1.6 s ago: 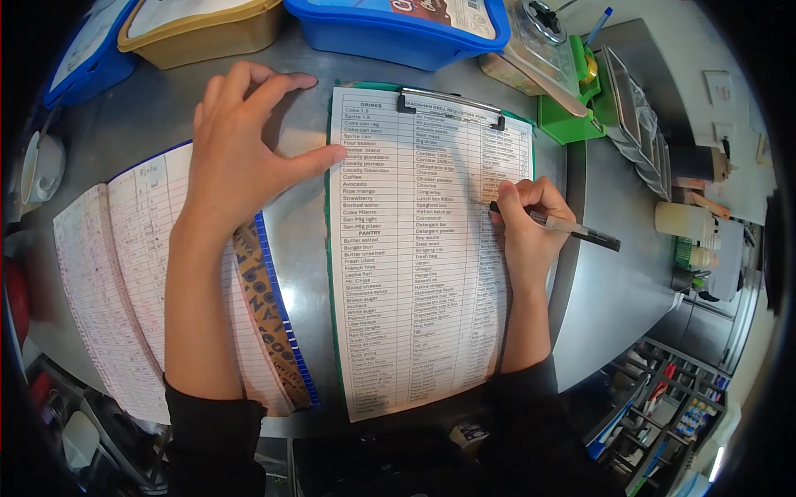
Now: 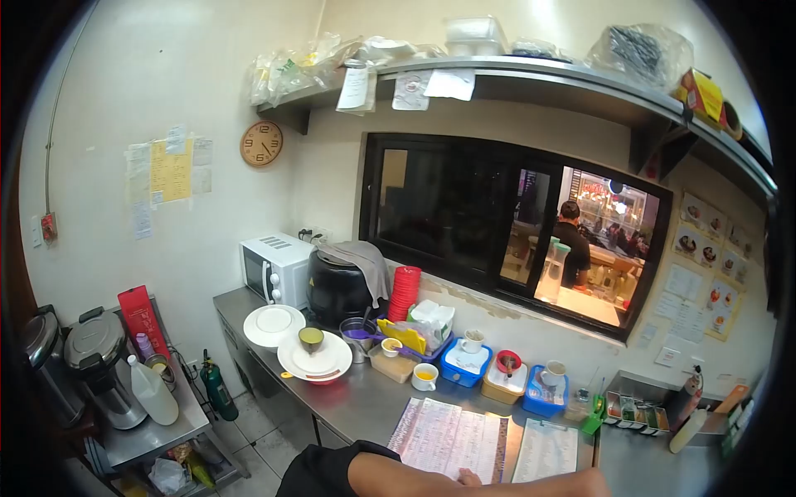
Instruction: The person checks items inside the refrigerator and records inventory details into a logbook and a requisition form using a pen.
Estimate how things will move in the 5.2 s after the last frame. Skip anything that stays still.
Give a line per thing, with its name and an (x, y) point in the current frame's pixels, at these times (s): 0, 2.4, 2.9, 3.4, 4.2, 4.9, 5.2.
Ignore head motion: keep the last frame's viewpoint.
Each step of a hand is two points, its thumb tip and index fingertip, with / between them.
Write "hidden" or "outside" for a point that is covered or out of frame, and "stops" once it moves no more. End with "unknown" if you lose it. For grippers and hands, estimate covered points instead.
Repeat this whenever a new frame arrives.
open blue-edged logbook: (450, 441) (450, 441) (450, 441) (450, 441) (454, 441) (433, 432) (433, 432)

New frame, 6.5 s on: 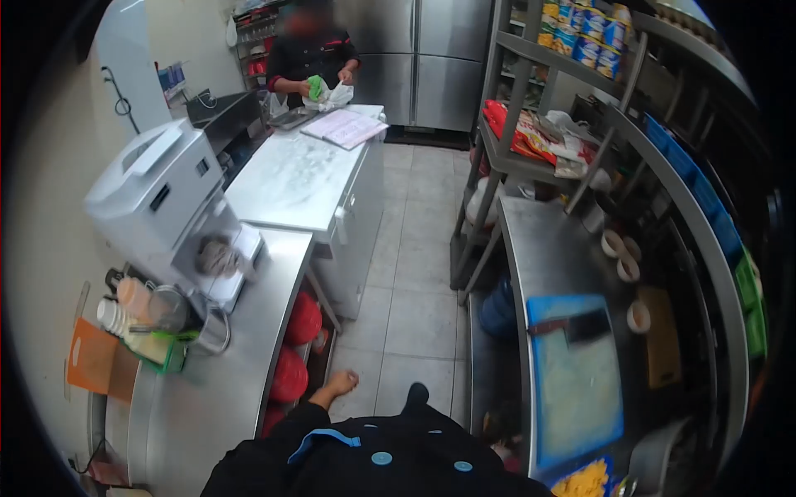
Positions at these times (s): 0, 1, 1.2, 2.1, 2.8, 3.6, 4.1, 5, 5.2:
stainless steel refrigerator door: (453, 25) (453, 25) (453, 25) (453, 25) (464, 21) (490, 25) stops
knotted white plastic bag of food marked 7-8: hidden hidden hidden hidden (427, 10) (441, 15) stops
left hand: (359, 383)/(357, 385) (419, 156)/(417, 158) (425, 145)/(423, 149) (430, 52)/(427, 50) (420, 35)/(425, 33) (445, 20)/(443, 13) (444, 17)/(440, 13) stops
right hand: (473, 457)/(473, 458) (466, 218)/(467, 223) (460, 191)/(461, 197) (462, 119)/(461, 122) (462, 32)/(466, 34) stops

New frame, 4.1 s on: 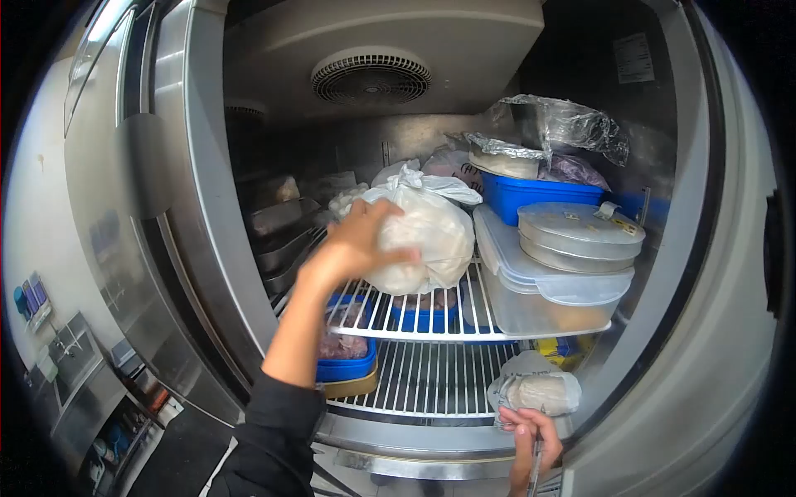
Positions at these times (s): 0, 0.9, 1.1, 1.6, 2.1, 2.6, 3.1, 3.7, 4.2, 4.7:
black and clear pen: (536, 462) (539, 456) (545, 453) (554, 446) (550, 440) (531, 450) (547, 450) outside hidden hidden
knotted white plastic bag of food marked 7-8: (413, 236) (412, 235) (410, 225) (422, 187) (399, 190) (420, 213) (413, 221) (396, 227) (405, 227) (405, 227)
left hand: (413, 247)/(391, 206) (426, 193)/(414, 176) (423, 173)/(407, 159) (419, 133)/(401, 119) (402, 131)/(393, 111) (413, 156)/(408, 153) (423, 196)/(389, 160) (450, 283)/(402, 236) outside outside
right hand: (522, 425)/(522, 410) (527, 420)/(526, 411) (534, 417)/(532, 408) (544, 410)/(542, 405) (543, 401)/(545, 396) (524, 404)/(525, 399) (543, 403)/(543, 395) (548, 493)/(548, 483) unknown

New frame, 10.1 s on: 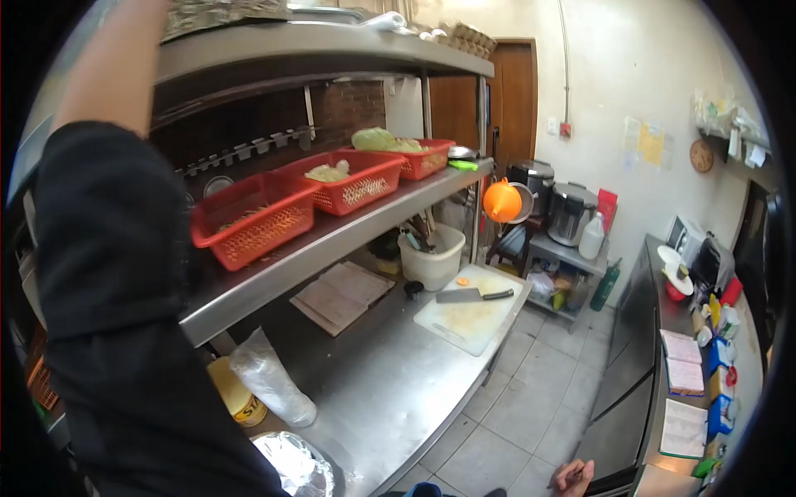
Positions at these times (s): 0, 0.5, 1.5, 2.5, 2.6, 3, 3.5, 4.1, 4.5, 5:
black and clear pen: hidden (658, 381) hidden (707, 381) (708, 374) (708, 373) (701, 379) stops

